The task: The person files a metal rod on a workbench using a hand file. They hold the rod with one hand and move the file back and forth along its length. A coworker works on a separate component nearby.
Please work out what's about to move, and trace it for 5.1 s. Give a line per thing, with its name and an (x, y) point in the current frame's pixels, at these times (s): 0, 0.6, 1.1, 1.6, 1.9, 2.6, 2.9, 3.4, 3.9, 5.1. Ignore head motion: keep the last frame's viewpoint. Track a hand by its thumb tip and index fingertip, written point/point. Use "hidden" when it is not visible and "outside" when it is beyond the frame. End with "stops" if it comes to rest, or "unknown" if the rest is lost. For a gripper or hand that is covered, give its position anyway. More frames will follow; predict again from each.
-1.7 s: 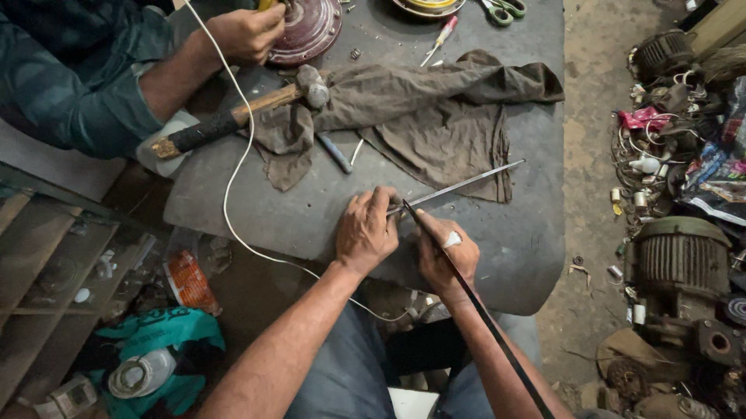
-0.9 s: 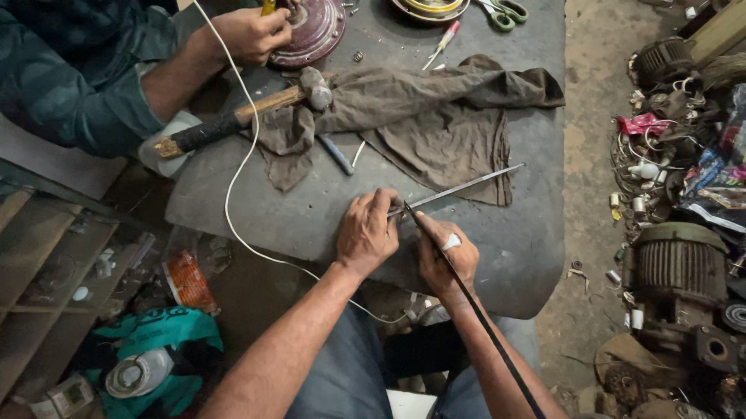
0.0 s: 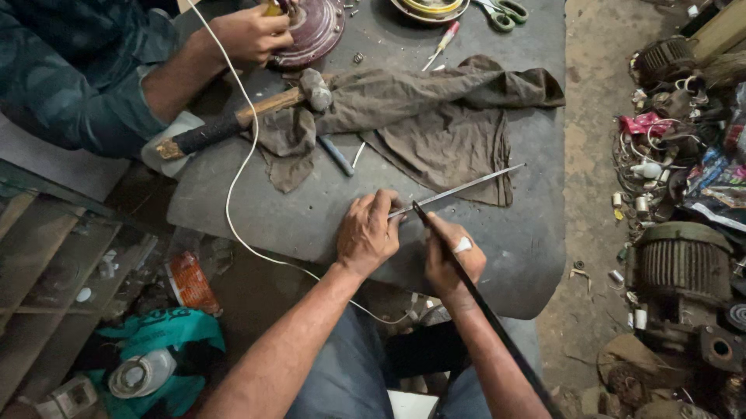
black hacksaw blade: (486, 307) (488, 314) (481, 310) (481, 309) (482, 308) (482, 310) (485, 311) (482, 311) (479, 311) (541, 296)
right hand: (429, 230)/(427, 217) (429, 229)/(428, 216) (425, 229)/(425, 217) (426, 230)/(423, 218) (430, 229)/(428, 217) (429, 229)/(426, 217) (429, 231)/(426, 219) (425, 231)/(424, 220) (424, 234)/(421, 222) (500, 241)/(505, 230)

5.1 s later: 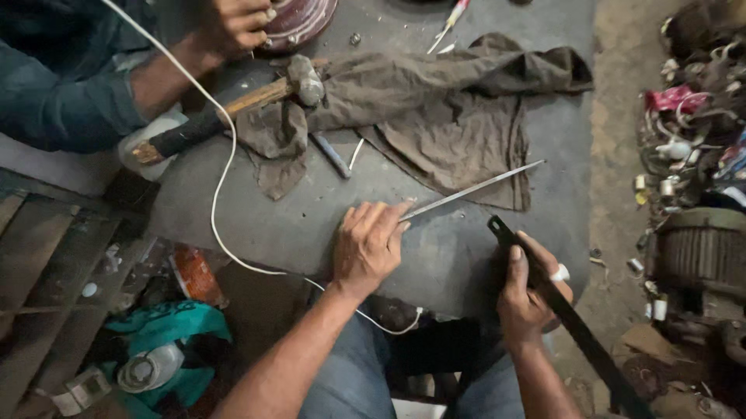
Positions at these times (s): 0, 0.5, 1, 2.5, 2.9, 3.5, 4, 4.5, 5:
black hacksaw blade: (565, 314) (530, 283) (533, 306) (528, 328) (516, 330) (502, 328) stops
slim metal file: (469, 191) (453, 178) (453, 177) (477, 200) stops
left hand: (404, 224)/(409, 202) (388, 222)/(407, 201) (393, 215)/(395, 213) (402, 237)/(401, 223) (398, 233)/(401, 221) stops
right hand: (519, 250)/(524, 238) (508, 256)/(513, 248) (538, 280)/(544, 269) (441, 240)/(442, 226) (439, 240)/(440, 230) (438, 243)/(439, 231) (438, 244)/(435, 232) (437, 242)/(438, 230) (440, 242)/(440, 230)

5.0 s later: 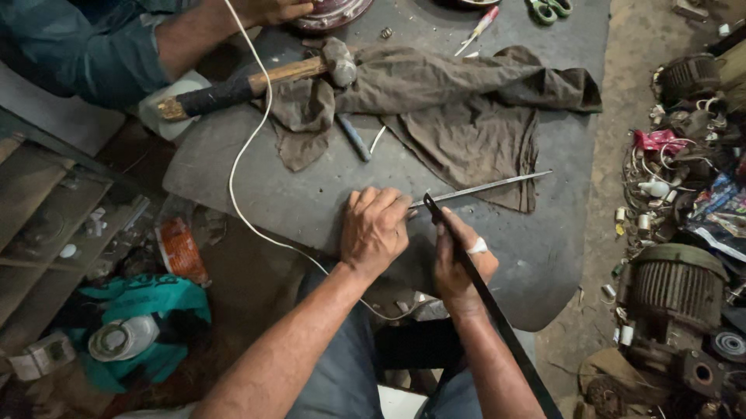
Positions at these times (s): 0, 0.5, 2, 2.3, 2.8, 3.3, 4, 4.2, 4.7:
black hacksaw blade: (492, 304) (487, 305) (475, 306) (485, 308) (472, 304) (477, 306) (465, 301) (483, 306) (465, 302)
right hand: (443, 223)/(446, 210) (444, 224)/(443, 208) (436, 225)/(436, 213) (436, 227)/(438, 214) (436, 226)/(435, 213) (438, 226)/(436, 215) (435, 225)/(432, 214) (437, 225)/(439, 213) (432, 225)/(431, 212)

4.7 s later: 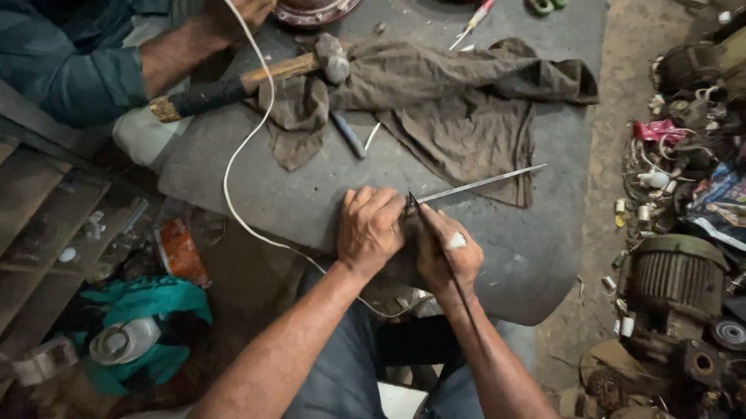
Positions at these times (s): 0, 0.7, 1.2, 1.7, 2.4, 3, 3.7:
black hacksaw blade: (462, 300) (483, 307) (475, 304) (480, 307) (470, 308) (467, 309) hidden
slim metal file: (474, 184) (471, 186) (472, 185) (471, 185) (470, 184) (474, 185) (457, 185)
left hand: (398, 212)/(402, 201) (397, 211)/(402, 201) (397, 210)/(401, 200) (397, 211)/(399, 204) (396, 212)/(395, 210) (398, 211)/(398, 206) (403, 207)/(411, 184)
right hand: (427, 224)/(426, 211) (430, 223)/(431, 211) (429, 225)/(428, 214) (429, 225)/(430, 215) (426, 226)/(425, 216) (429, 227)/(424, 213) (475, 133)/(482, 129)

